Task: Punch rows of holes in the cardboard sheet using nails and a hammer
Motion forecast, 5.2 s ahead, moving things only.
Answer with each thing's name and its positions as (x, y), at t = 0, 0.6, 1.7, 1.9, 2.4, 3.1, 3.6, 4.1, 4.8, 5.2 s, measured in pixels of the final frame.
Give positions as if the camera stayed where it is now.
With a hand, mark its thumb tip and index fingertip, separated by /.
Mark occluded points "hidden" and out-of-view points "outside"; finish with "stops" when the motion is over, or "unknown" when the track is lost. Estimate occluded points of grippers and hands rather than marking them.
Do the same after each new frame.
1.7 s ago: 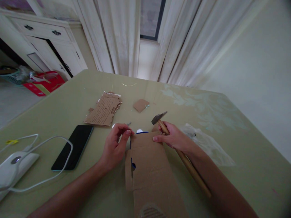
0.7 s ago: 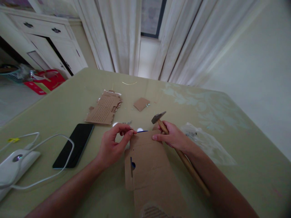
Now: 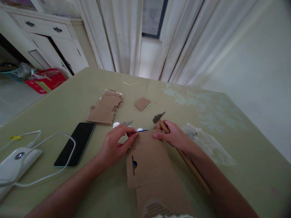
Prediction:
wooden-handled hammer: (164, 127) (156, 121) (156, 121) (151, 128) (148, 129) (148, 127) (159, 123) (159, 124) (158, 126) (157, 128)
small metal nail: hidden hidden hidden hidden hidden hidden hidden (120, 124) (130, 121) (137, 131)
left hand: (136, 134)/(136, 134) (136, 134)/(138, 135) (136, 136)/(138, 136) (137, 138)/(138, 130) (139, 140)/(137, 136) (138, 141)/(139, 133) (128, 125)/(127, 126) (120, 125)/(119, 126) (132, 117)/(129, 115) (136, 130)/(135, 130)
right hand: (153, 132)/(160, 130) (154, 127)/(155, 134) (153, 127)/(154, 134) (151, 131)/(151, 137) (146, 134)/(146, 138) (150, 131)/(151, 137) (160, 125)/(162, 133) (160, 126)/(163, 134) (160, 129)/(165, 136) (160, 131)/(162, 137)

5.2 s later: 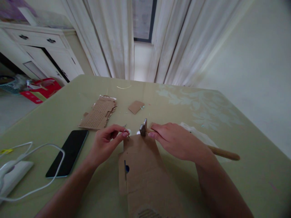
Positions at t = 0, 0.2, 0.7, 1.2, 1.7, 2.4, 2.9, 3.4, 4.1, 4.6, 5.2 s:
wooden-handled hammer: (148, 130) (148, 130) (149, 130) (149, 130) (143, 128) (141, 130) (146, 127) (140, 134) (138, 135) (146, 129) (146, 130)
small metal nail: (128, 135) (131, 137) (131, 136) (131, 136) (132, 138) (132, 139) (133, 139) hidden hidden (132, 140) (132, 140)
left hand: (127, 133)/(127, 134) (128, 135)/(129, 135) (128, 135)/(129, 136) (129, 135)/(131, 137) (130, 137)/(132, 139) (131, 138)/(132, 140) (132, 140)/(134, 141) (133, 143)/(134, 141) (134, 146)/(134, 139) (113, 127)/(113, 127) (111, 128)/(111, 131)
right hand: (150, 133)/(154, 139) (151, 133)/(154, 139) (151, 133)/(155, 139) (151, 133)/(155, 139) (145, 130)/(148, 139) (142, 134)/(144, 139) (144, 132)/(144, 138) (142, 136)/(145, 142) (140, 137)/(143, 142) (148, 132)/(152, 139) (148, 132)/(153, 139)

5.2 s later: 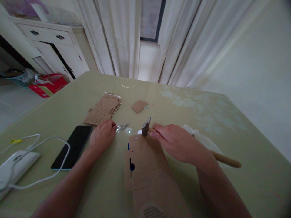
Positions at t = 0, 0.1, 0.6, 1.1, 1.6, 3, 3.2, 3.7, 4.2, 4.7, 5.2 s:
wooden-handled hammer: (151, 130) (151, 130) (151, 129) (151, 130) (151, 129) (148, 132) (152, 127) (146, 134) (150, 132) (150, 133) (152, 133)
small metal nail: (116, 126) (118, 124) (137, 134) (139, 134) (139, 134) (140, 138) stops
left hand: (114, 126)/(114, 128) (116, 124)/(117, 126) (134, 133)/(135, 133) (135, 134)/(137, 134) (135, 134)/(138, 135) (138, 137)/(140, 139) (138, 137)/(140, 138) (142, 145)/(141, 137) (141, 143)/(140, 136) (117, 124)/(117, 124) (121, 123)/(123, 122)

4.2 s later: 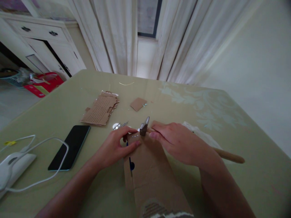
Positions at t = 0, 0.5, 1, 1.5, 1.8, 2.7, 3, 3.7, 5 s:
wooden-handled hammer: (149, 130) (149, 131) (151, 131) (154, 130) (154, 130) (154, 130) (154, 130) (156, 121) (148, 130)
small metal nail: hidden hidden (122, 119) (139, 130) (141, 132) (141, 132) (141, 132) (142, 133) hidden
left hand: (140, 142)/(139, 134) (115, 123)/(116, 123) (119, 122)/(121, 120) (137, 128)/(136, 129) (138, 131)/(138, 132) (138, 131)/(139, 132) (138, 131)/(139, 132) (139, 133)/(141, 134) (143, 141)/(141, 135)
right hand: (151, 133)/(154, 139) (151, 134)/(156, 140) (154, 135)/(159, 140) (156, 134)/(161, 141) (156, 134)/(162, 141) (157, 134)/(162, 140) (156, 134)/(161, 141) (154, 126)/(155, 133) (150, 133)/(154, 140)

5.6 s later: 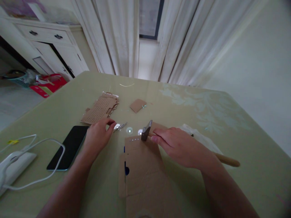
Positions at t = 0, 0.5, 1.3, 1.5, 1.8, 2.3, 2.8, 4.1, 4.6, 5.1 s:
wooden-handled hammer: (151, 134) (151, 134) (151, 133) (152, 134) (154, 133) (155, 133) (157, 126) (149, 135) (148, 135) (154, 136)
small metal nail: hidden (117, 128) (140, 135) (141, 136) (142, 136) (143, 136) (143, 137) hidden hidden (143, 140)
left hand: (116, 123)/(115, 125) (115, 128)/(115, 131) (137, 135)/(138, 135) (138, 135)/(140, 136) (139, 135)/(141, 136) (140, 136)/(142, 138) (141, 137)/(143, 139) (146, 145)/(142, 134) (145, 145)/(142, 133) (130, 129)/(132, 127)
right hand: (153, 136)/(155, 143) (152, 137)/(155, 144) (152, 137)/(154, 144) (154, 137)/(157, 143) (157, 136)/(161, 143) (157, 135)/(161, 143) (156, 131)/(156, 139) (152, 138)/(153, 143) (150, 140)/(151, 144) (155, 139)/(160, 147)

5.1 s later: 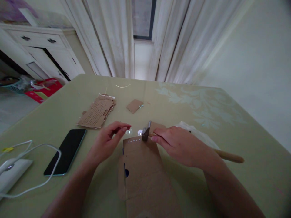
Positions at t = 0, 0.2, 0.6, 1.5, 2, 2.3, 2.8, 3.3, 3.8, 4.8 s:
wooden-handled hammer: (151, 134) (150, 134) (151, 134) (156, 136) (156, 135) (156, 135) (156, 127) (157, 127) (148, 135) hidden
small metal nail: hidden hidden (117, 127) (140, 135) (141, 136) (142, 136) (143, 136) (143, 137) (142, 139) (140, 142)
left hand: (127, 129)/(129, 128) (114, 127)/(113, 129) (115, 127)/(115, 129) (138, 135)/(139, 135) (138, 135)/(141, 136) (138, 136)/(141, 137) (141, 137)/(142, 139) (140, 138)/(143, 139) (145, 144)/(143, 136) (135, 136)/(137, 134)
right hand: (152, 137)/(157, 145) (152, 138)/(157, 145) (152, 137)/(157, 145) (158, 138)/(164, 144) (157, 139)/(162, 145) (158, 138)/(162, 144) (155, 131)/(156, 137) (154, 131)/(154, 137) (151, 139)/(155, 145) unknown

